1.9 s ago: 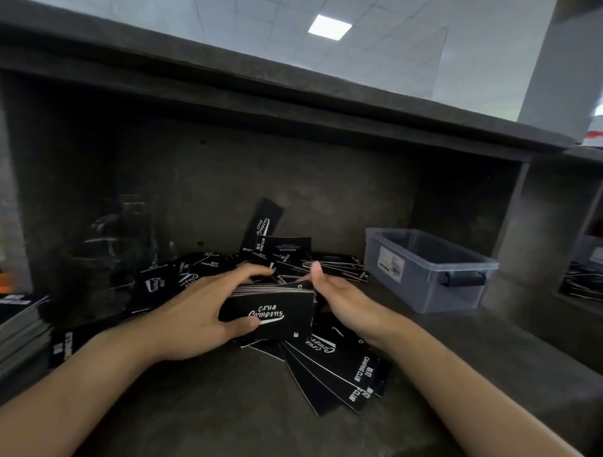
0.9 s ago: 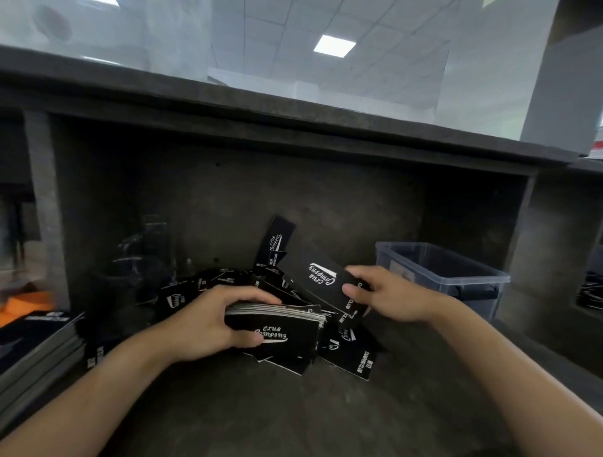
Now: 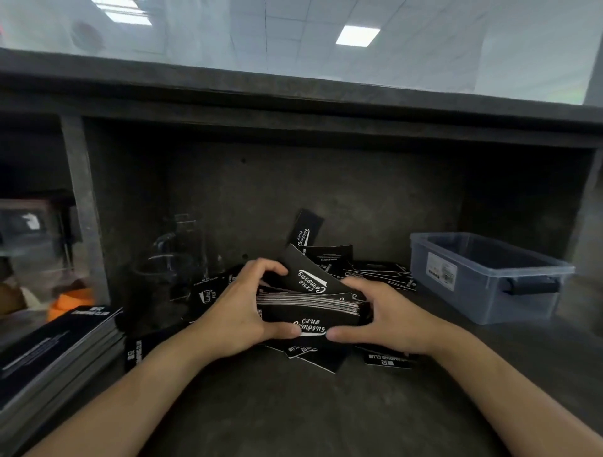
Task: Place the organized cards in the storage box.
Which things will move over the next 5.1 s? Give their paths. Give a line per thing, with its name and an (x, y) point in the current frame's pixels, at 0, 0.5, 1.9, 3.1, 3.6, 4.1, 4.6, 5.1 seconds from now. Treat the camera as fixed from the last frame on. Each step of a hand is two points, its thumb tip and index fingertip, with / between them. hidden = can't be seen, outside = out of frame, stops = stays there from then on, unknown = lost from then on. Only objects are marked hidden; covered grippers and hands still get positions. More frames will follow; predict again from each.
black logo card: hidden hidden hidden hidden hidden hidden (324, 293) (346, 290)
left hand: (299, 336)/(289, 272) (304, 327)/(289, 258) (310, 340)/(315, 273) (305, 340)/(294, 264) (309, 336)/(296, 298) (313, 332)/(314, 264) (303, 325)/(304, 270) (300, 324)/(304, 270)
right hand: (331, 336)/(321, 297) (320, 340)/(325, 279) (353, 295)/(353, 302) (347, 270)/(320, 278) (341, 282)/(324, 292) (341, 293)/(339, 293) (346, 294)/(343, 293) (372, 261)/(371, 265)

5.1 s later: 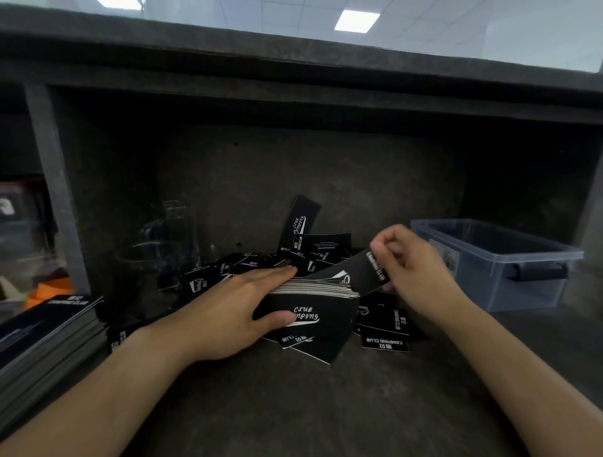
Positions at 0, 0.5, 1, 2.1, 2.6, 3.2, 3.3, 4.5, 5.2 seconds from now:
black logo card: (344, 277) (329, 280) (326, 279) hidden hidden hidden hidden hidden hidden
black logo card: hidden hidden hidden hidden (378, 268) (325, 280) (322, 280) hidden hidden
left hand: (295, 313)/(299, 257) (297, 317)/(303, 261) (298, 316)/(304, 252) (297, 312)/(306, 263) (299, 316)/(300, 282) (301, 317)/(307, 244) (299, 316)/(304, 248) (300, 311)/(307, 264) (303, 318)/(305, 259)
right hand: (371, 247)/(370, 251) (369, 269)/(361, 279) (348, 278)/(353, 284) (336, 279)/(334, 281) (420, 258)/(408, 266) (358, 276)/(354, 277) (346, 279)/(342, 281) (364, 251)/(363, 256) (358, 284)/(349, 289)

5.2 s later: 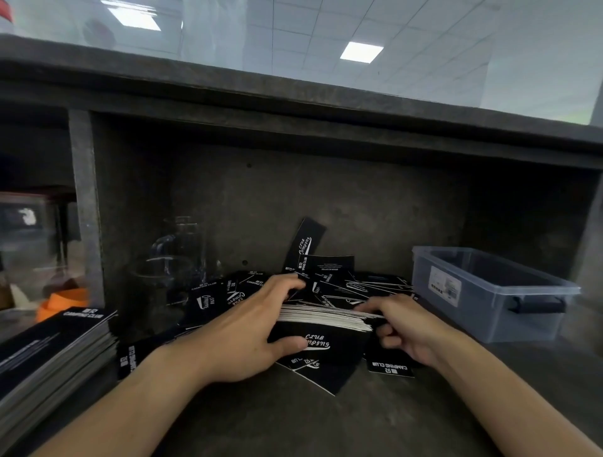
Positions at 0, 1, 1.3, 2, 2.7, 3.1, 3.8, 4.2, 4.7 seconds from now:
stack of black cards: (313, 332) (302, 330) (302, 331) (304, 333) (304, 334) (302, 338) (307, 342) (302, 339) (302, 337)
black logo card: hidden (376, 293) (393, 273) (348, 292) hidden hidden hidden hidden hidden
black logo card: (388, 356) (388, 356) (388, 356) (388, 356) (386, 349) (393, 323) (327, 316) hidden hidden
left hand: (311, 341)/(315, 282) (296, 343)/(302, 314) (296, 345)/(301, 317) (301, 352)/(310, 269) (302, 350)/(318, 299) (295, 350)/(311, 316) (295, 356)/(316, 288) (297, 352)/(313, 307) (297, 352)/(314, 306)
right hand: (363, 308)/(354, 313) (382, 296)/(390, 288) (402, 272)/(398, 274) (361, 282)/(344, 299) (366, 333)/(382, 307) (397, 269)/(396, 274) (365, 275)/(341, 296) (349, 320)/(376, 299) (349, 306)/(374, 296)

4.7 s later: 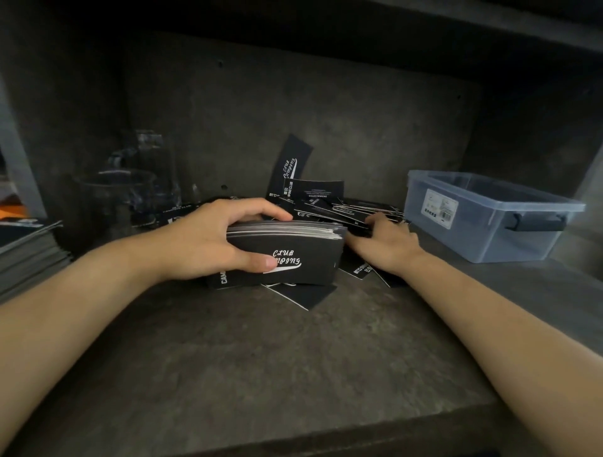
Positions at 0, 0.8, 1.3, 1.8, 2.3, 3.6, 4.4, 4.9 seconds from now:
black logo card: (325, 214) (324, 200) (323, 202) (306, 219) hidden hidden hidden hidden
few black logo cards: hidden hidden hidden hidden hidden (355, 242) (354, 187) (333, 215)
left hand: (274, 267)/(294, 220) (279, 262)/(294, 217) (278, 264)/(282, 221) (277, 265)/(292, 202) (289, 263)/(302, 215) (285, 263)/(297, 219) (286, 267)/(290, 212) (283, 259)/(298, 196)
right hand: (335, 228)/(364, 221) (360, 205)/(352, 208) (343, 191)/(355, 181) (336, 188)/(312, 210) (355, 186)/(342, 190) (331, 216)/(338, 223) (365, 186)/(361, 176) (346, 215)/(349, 214)

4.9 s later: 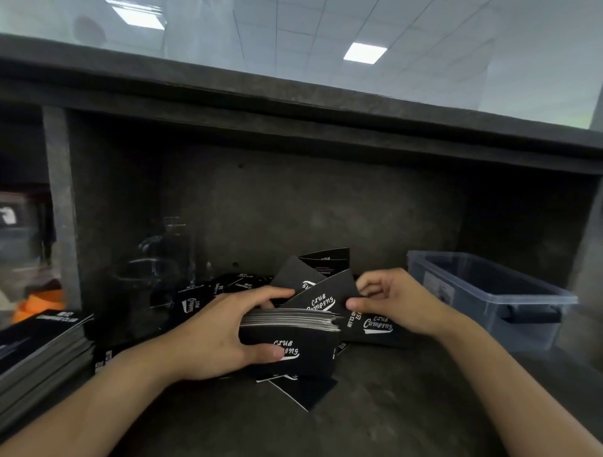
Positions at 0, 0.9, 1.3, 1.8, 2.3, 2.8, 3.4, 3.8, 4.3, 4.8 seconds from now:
few black logo cards: (334, 303) (359, 256) (329, 289) (325, 305) (321, 299) (308, 311) (334, 315) (310, 310) hidden hidden
left hand: (286, 353)/(301, 290) (288, 355)/(293, 311) (288, 357)/(283, 294) (288, 356)/(292, 301) (286, 357)/(294, 291) (287, 359)/(302, 301) (286, 360)/(280, 324) (293, 361)/(296, 277) (291, 365)/(297, 313) (293, 364)/(298, 313)
right hand: (346, 305)/(349, 302) (369, 259)/(360, 254) (333, 289)/(324, 285) (348, 273)/(327, 286) (352, 278)/(338, 287) (330, 307)/(318, 315) (354, 301)/(348, 304) (341, 290)/(342, 324) (337, 276)/(331, 281) (392, 291)/(378, 276)

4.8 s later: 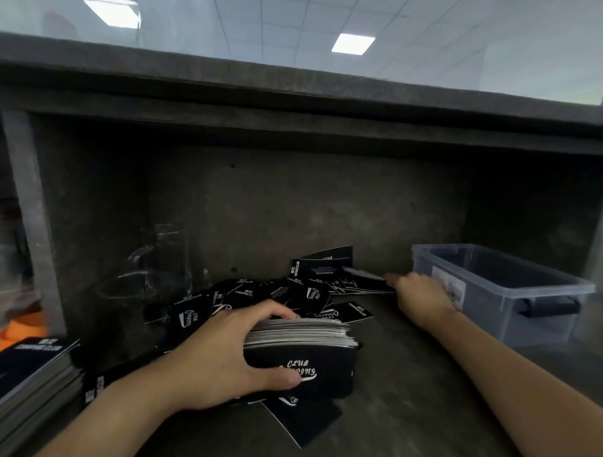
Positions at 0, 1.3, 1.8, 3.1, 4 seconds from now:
black logo card: (367, 276) (311, 319) hidden hidden hidden
left hand: (302, 380)/(304, 322) (306, 386)/(302, 296) (305, 384)/(304, 320) (303, 391)/(288, 343) (304, 385)/(315, 309)
right hand: (399, 289)/(384, 273) (342, 287)/(316, 309) (362, 321)/(356, 309) (363, 296)/(369, 294) (352, 294)/(336, 284)

